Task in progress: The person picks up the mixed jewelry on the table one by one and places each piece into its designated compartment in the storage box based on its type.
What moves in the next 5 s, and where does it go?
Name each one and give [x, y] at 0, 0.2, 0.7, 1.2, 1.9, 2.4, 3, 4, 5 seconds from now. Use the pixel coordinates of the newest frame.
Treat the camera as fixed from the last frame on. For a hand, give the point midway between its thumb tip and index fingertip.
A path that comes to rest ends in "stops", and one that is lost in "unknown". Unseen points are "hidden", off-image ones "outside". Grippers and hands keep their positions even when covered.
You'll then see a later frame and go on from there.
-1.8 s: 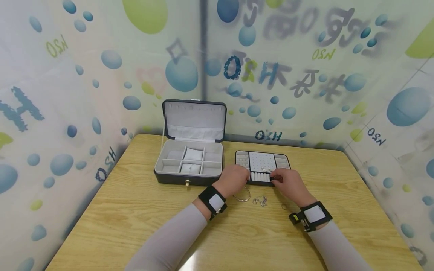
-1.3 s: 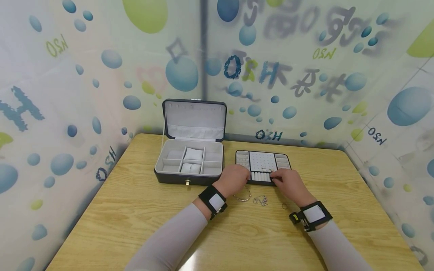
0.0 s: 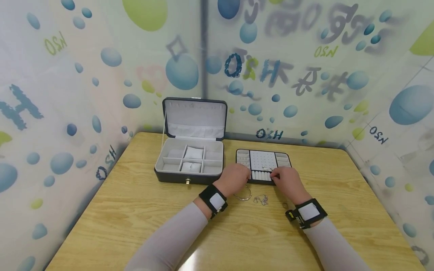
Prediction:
right hand: [268, 177] [268, 177] [268, 176] [268, 176] [268, 177] [270, 177] [275, 181] [278, 203] [282, 205]

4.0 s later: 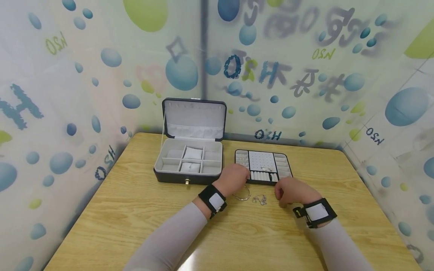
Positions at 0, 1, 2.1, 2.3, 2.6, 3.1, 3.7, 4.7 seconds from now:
thin gold ring: [283, 205] [283, 206] [278, 202] [276, 200] [275, 194] [275, 182] [275, 176] [274, 174]
right hand: [277, 203] [281, 205] [276, 203] [273, 200] [270, 193] [271, 185] [272, 177] [271, 175]

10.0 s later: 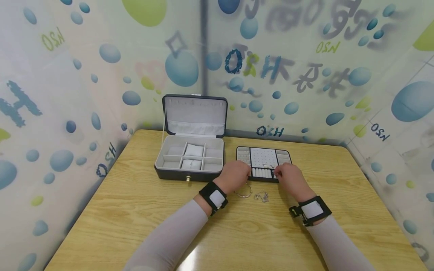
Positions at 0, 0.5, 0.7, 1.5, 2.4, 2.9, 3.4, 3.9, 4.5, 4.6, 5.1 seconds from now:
silver bangle: [243, 190] [243, 190] [243, 190] [243, 190] [244, 193] [246, 194] [247, 192] [251, 189] [254, 187] stops
right hand: [272, 174] [265, 177] [261, 181] [249, 195] [246, 200] [247, 202] [248, 198] [250, 192] [256, 183] [256, 183] [258, 179]

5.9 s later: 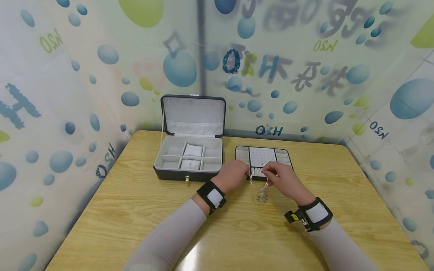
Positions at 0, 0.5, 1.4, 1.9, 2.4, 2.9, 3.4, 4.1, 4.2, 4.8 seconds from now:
silver bangle: [259, 181] [258, 177] [256, 174] [251, 171] [231, 163] [213, 160] [212, 163] stops
left hand: [242, 175] [246, 170] [248, 167] [244, 163] [224, 156] [208, 153] [206, 156] [209, 161] stops
right hand: [260, 173] [261, 172] [260, 170] [256, 172] [247, 179] [244, 181] stops

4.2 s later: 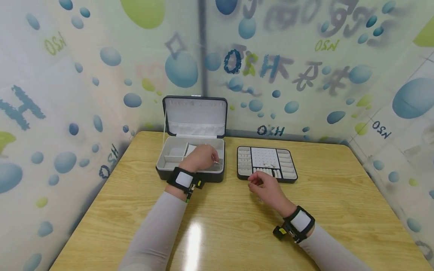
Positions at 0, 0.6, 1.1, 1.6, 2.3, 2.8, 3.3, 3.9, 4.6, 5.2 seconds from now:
silver chain necklace: [263, 198] [263, 198] [263, 198] [263, 198] [263, 198] [263, 198] [263, 198] [265, 198] [268, 194] [262, 186]
left hand: [211, 161] [211, 161] [211, 160] [212, 158] [219, 159] [221, 160] [222, 159] [225, 159] [241, 175] [258, 185]
right hand: [245, 183] [245, 184] [245, 184] [247, 183] [259, 188] [262, 191] [267, 192] [267, 193] [270, 184] [268, 177]

